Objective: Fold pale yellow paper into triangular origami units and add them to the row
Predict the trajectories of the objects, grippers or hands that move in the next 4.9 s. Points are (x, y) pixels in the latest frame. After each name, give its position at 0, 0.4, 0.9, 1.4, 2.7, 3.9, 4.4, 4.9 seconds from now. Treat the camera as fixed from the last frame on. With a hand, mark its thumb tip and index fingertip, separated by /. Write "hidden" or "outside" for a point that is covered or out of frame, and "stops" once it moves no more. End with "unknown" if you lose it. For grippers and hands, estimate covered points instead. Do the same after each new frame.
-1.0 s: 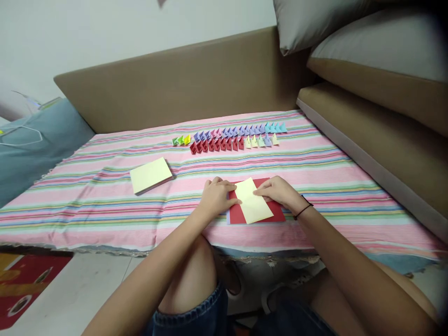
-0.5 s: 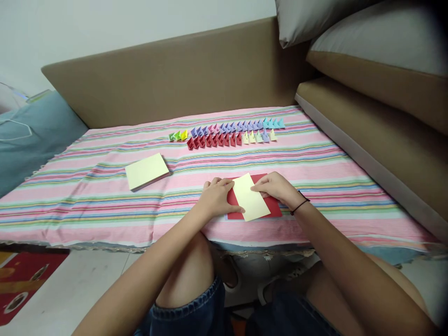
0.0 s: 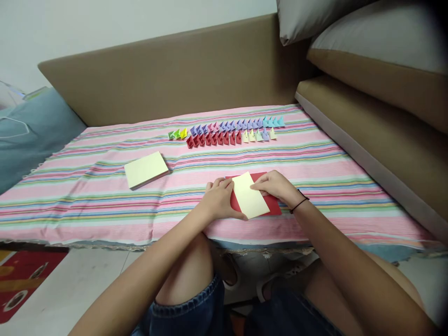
pale yellow paper sheet: (250, 196) (251, 191) (263, 142) (264, 144) (249, 162) (240, 160) (244, 174) (247, 167)
left hand: (248, 221)/(237, 184) (246, 229)/(233, 180) (259, 150)/(260, 157) (260, 159)/(258, 162) (235, 161)/(239, 165) (234, 154)/(235, 154) (233, 154)/(235, 160) (239, 163)/(239, 166)
right hand: (251, 188)/(257, 191) (251, 183)/(255, 186) (277, 134)/(272, 139) (277, 134)/(273, 142) (280, 144)/(273, 139) (256, 154)/(255, 155) (251, 157)/(252, 160) (256, 151)/(256, 152)

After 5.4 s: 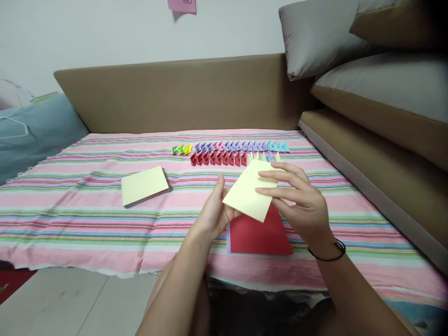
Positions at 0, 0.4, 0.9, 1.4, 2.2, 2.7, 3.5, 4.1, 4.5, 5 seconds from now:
pale yellow paper sheet: (253, 190) (247, 189) (252, 192) (242, 184) (249, 185) (247, 199) (242, 212) (249, 219) (253, 217) (270, 194)
left hand: (230, 173)/(252, 187) (248, 190)/(250, 177) (248, 189)/(250, 182) (224, 172)/(241, 178) (240, 185)/(242, 180) (246, 189)/(246, 187) (238, 184)/(242, 190) (244, 186)/(249, 197) (245, 187)/(252, 191) (260, 203)/(258, 202)
right hand: (269, 192)/(256, 193) (269, 187)/(265, 169) (266, 183)/(263, 184) (269, 189)/(265, 188) (266, 188)/(269, 167) (256, 199)/(265, 171) (256, 203)/(255, 190) (259, 206)/(256, 204) (263, 205)/(258, 202) (280, 186)/(279, 186)

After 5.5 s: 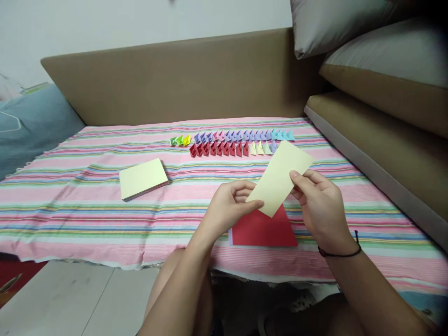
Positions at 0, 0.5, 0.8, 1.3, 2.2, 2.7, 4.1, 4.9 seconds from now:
pale yellow paper sheet: (279, 178) (260, 202) (261, 206) (259, 207) (261, 208) (260, 211) (262, 213) (251, 229)
left hand: (271, 203)/(266, 193) (251, 179)/(251, 187) (254, 181)/(254, 190) (257, 182)/(252, 190) (251, 180)/(250, 194) (257, 185)/(254, 194) (255, 183)/(254, 196) (248, 199)/(234, 207)
right hand: (292, 172)/(290, 172) (267, 189)/(262, 183) (268, 189)/(265, 193) (266, 191)/(267, 198) (268, 189)/(263, 190) (264, 194)/(256, 185) (264, 197)/(256, 185) (267, 207)/(264, 210)

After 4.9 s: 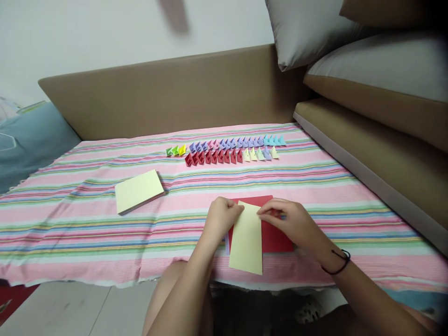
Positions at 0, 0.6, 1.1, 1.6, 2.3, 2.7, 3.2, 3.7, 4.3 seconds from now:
pale yellow paper sheet: (247, 237) (248, 239) (249, 239) (249, 239) (250, 238) (250, 239) (249, 238) (249, 239) (265, 216)
left hand: (244, 206)/(230, 216) (244, 210)/(233, 216) (245, 210)/(232, 215) (247, 210)/(234, 217) (247, 210)/(234, 217) (247, 210)/(236, 219) (247, 210)/(236, 219) (247, 209)/(236, 221) (248, 191)/(241, 209)
right hand: (262, 214)/(259, 216) (257, 222)/(254, 228) (266, 222)/(260, 212) (267, 223)/(262, 214) (264, 232)/(262, 232) (266, 233)/(263, 224) (264, 234)/(264, 217) (264, 229)/(267, 204) (270, 193)/(267, 193)

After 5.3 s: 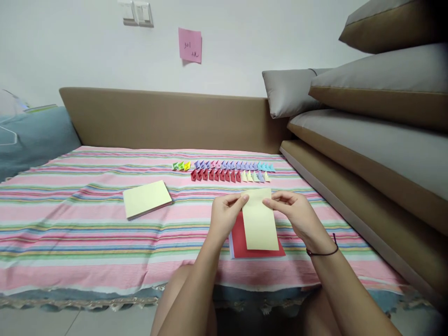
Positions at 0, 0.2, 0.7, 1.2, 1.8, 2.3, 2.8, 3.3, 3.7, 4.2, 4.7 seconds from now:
pale yellow paper sheet: (259, 219) (257, 217) (260, 224) (259, 223) (256, 206) (249, 198) (254, 207) (266, 192) (248, 202) (251, 200) (258, 187)
left hand: (249, 197)/(251, 205) (252, 199)/(255, 200) (252, 199)/(255, 202) (251, 199)/(254, 202) (241, 192)/(234, 179) (229, 192)/(234, 193) (240, 197)/(244, 199) (221, 184)/(221, 187) (246, 199)/(243, 195) (248, 197)/(244, 201) (253, 198)/(250, 196)
right hand: (265, 201)/(268, 202) (263, 203)/(259, 196) (267, 198)/(269, 201) (269, 194)/(268, 198) (257, 198)/(254, 200) (275, 192)/(270, 193) (266, 196)/(263, 199) (285, 188)/(281, 187) (262, 200)/(257, 192) (262, 200)/(259, 207) (268, 199)/(264, 201)

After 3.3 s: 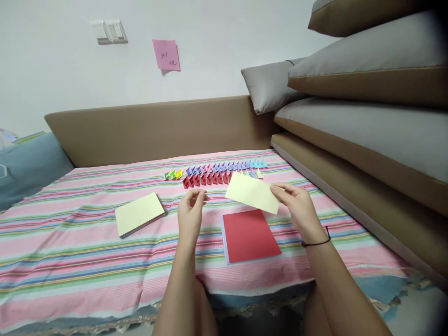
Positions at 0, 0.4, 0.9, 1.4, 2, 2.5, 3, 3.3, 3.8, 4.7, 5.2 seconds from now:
pale yellow paper sheet: (253, 192) (235, 206) (239, 203) (241, 190) (238, 201) (244, 209) (246, 209) (249, 212) (250, 214) (233, 201) (233, 202)
left hand: (205, 192)/(207, 194) (232, 203)/(231, 199) (234, 201)/(232, 205) (236, 203)/(235, 200) (237, 202)/(234, 197) (239, 204)/(236, 197) (239, 206)/(237, 197) (242, 208)/(243, 199) (244, 209)/(244, 199) (223, 197)/(218, 189) (223, 197)/(218, 189)
right hand: (271, 187)/(268, 186) (249, 202)/(245, 194) (248, 202)/(248, 209) (253, 201)/(250, 203) (246, 204)/(250, 196) (252, 199)/(251, 197) (253, 198)/(251, 193) (253, 199)/(250, 197) (254, 196)/(252, 198) (234, 207)/(231, 198) (236, 206)/(235, 209)

